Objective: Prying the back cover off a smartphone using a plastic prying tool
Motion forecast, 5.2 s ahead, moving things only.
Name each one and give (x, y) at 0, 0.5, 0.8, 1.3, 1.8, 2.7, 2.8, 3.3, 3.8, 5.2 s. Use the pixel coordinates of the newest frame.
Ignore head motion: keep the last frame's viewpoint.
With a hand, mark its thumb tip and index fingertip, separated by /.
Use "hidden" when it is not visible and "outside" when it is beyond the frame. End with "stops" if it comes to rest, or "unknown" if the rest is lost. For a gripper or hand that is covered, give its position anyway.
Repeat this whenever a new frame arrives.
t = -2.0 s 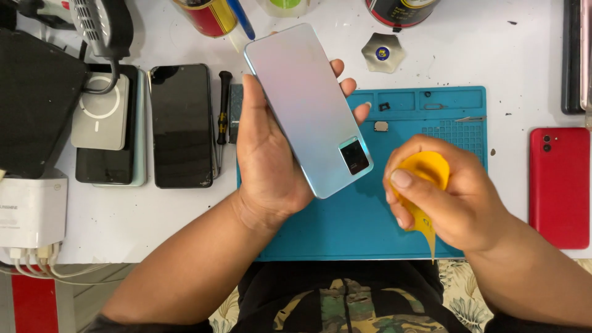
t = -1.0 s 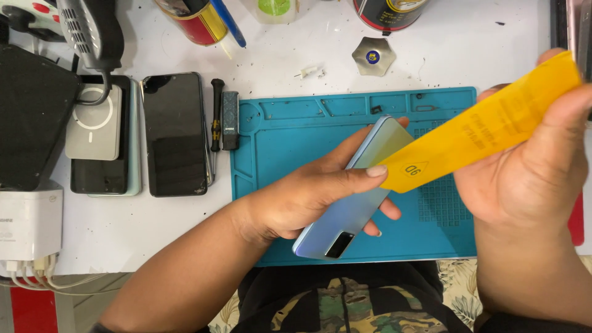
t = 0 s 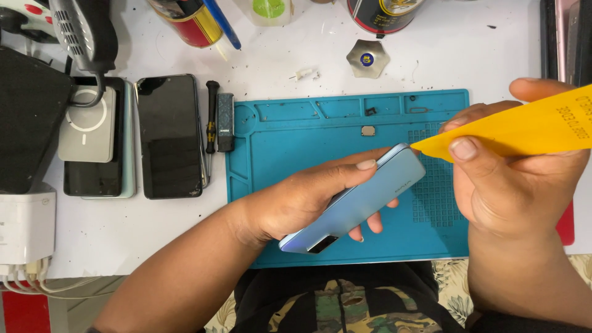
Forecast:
light blue smartphone body: (347, 194) (346, 195) (346, 196) (347, 196) (329, 163) (298, 133) (298, 140) (334, 166) (358, 251) (364, 247)
light blue phone back cover: (355, 201) (355, 201) (355, 202) (358, 215) (353, 161) (314, 117) (303, 127) (339, 159) (363, 252) (375, 248)
yellow plastic prying card: (513, 128) (516, 121) (516, 117) (513, 91) (515, 162) (416, 239) (421, 237) (484, 166) (499, 160) (500, 154)
left hand: (371, 163)/(405, 156) (372, 164)/(408, 160) (373, 166)/(406, 158) (379, 184)/(410, 169) (345, 133)/(328, 81) (308, 138)/(273, 86) (323, 154)/(274, 87) (362, 187)/(346, 107) (383, 279)/(398, 222) (394, 260)/(395, 231)
right hand: (457, 139)/(515, 83) (454, 136)/(507, 80) (455, 140)/(497, 81) (439, 171)/(438, 120) (465, 131)/(483, 117) (375, 174)/(374, 155) (372, 174)/(378, 153) (412, 158)/(415, 150) (439, 183)/(431, 170) (446, 180)/(439, 174)

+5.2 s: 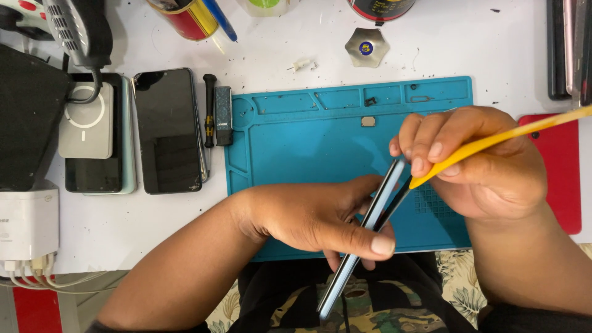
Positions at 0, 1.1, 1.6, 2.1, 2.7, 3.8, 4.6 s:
light blue smartphone body: (363, 238) (291, 118) (272, 112) (257, 120) (272, 138) (287, 138) (290, 130)
light blue phone back cover: (374, 239) (301, 103) (280, 93) (266, 97) (286, 114) (300, 117) (303, 108)
yellow plastic prying card: (500, 139) (486, 125) (374, 153) (373, 149) (361, 157) (361, 159) (363, 154)
left hand: (392, 249)/(394, 221) (308, 115)/(273, 76) (293, 108)/(240, 75) (298, 113)/(229, 75) (318, 126)/(251, 85) (327, 128)/(274, 91) (331, 130)/(285, 99)
right hand: (444, 167)/(437, 161) (428, 127)/(452, 97) (389, 127)/(381, 115) (391, 127)/(381, 113) (370, 145)/(357, 120) (384, 154)/(363, 119) (391, 152)/(374, 113)

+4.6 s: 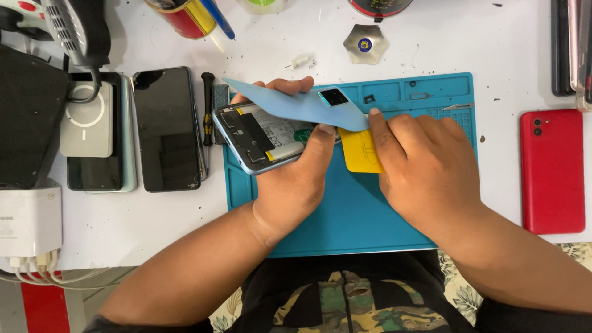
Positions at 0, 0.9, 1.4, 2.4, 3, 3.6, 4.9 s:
light blue smartphone body: (287, 128) (282, 132) (306, 132) (301, 129) (303, 129) (303, 130) (300, 133)
light blue phone back cover: (300, 105) (302, 103) (317, 108) (314, 101) (316, 94) (320, 88) (342, 59)
yellow plastic prying card: (363, 151) (360, 153) (361, 162) (415, 140) (422, 125) (427, 117) (438, 124)
left hand: (328, 128)/(282, 96) (321, 125)/(274, 98) (338, 128)/(304, 98) (310, 121)/(285, 77) (316, 140)/(293, 79) (319, 145)/(300, 124) (287, 136)/(299, 86)
right hand: (391, 149)/(373, 110) (386, 150)/(367, 115) (389, 147)/(364, 117) (394, 124)/(390, 108) (407, 120)/(405, 116) (415, 119)/(418, 115) (434, 97)/(429, 89)

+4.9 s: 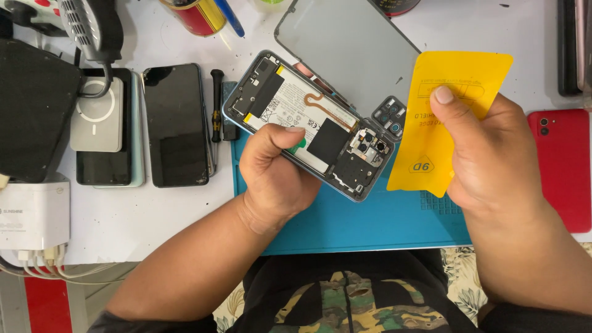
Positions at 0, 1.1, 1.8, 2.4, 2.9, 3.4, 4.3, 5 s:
light blue smartphone body: (308, 127) (335, 142) (336, 159) (329, 162) stops
light blue phone back cover: (350, 56) (411, 37) (427, 34) (420, 39) (342, 58) (373, 102) (418, 108) (416, 117)
yellow plastic prying card: (444, 120) (472, 104) (489, 99) (483, 102) (414, 147) (452, 130) stops
left hand: (294, 131)/(307, 82) (342, 123)/(351, 112) (314, 147)/(321, 96) (315, 139)/(303, 98) (328, 91)/(318, 55) (338, 110)/(350, 84) (360, 133)/(372, 114) (357, 135)/(362, 125)
right hand: (440, 94)/(435, 86) (481, 73)/(477, 66) (499, 70)/(499, 57) (493, 73)/(490, 61) (407, 115)/(390, 111) (501, 61)/outside (435, 88)/(439, 60) (431, 96)/(438, 74)

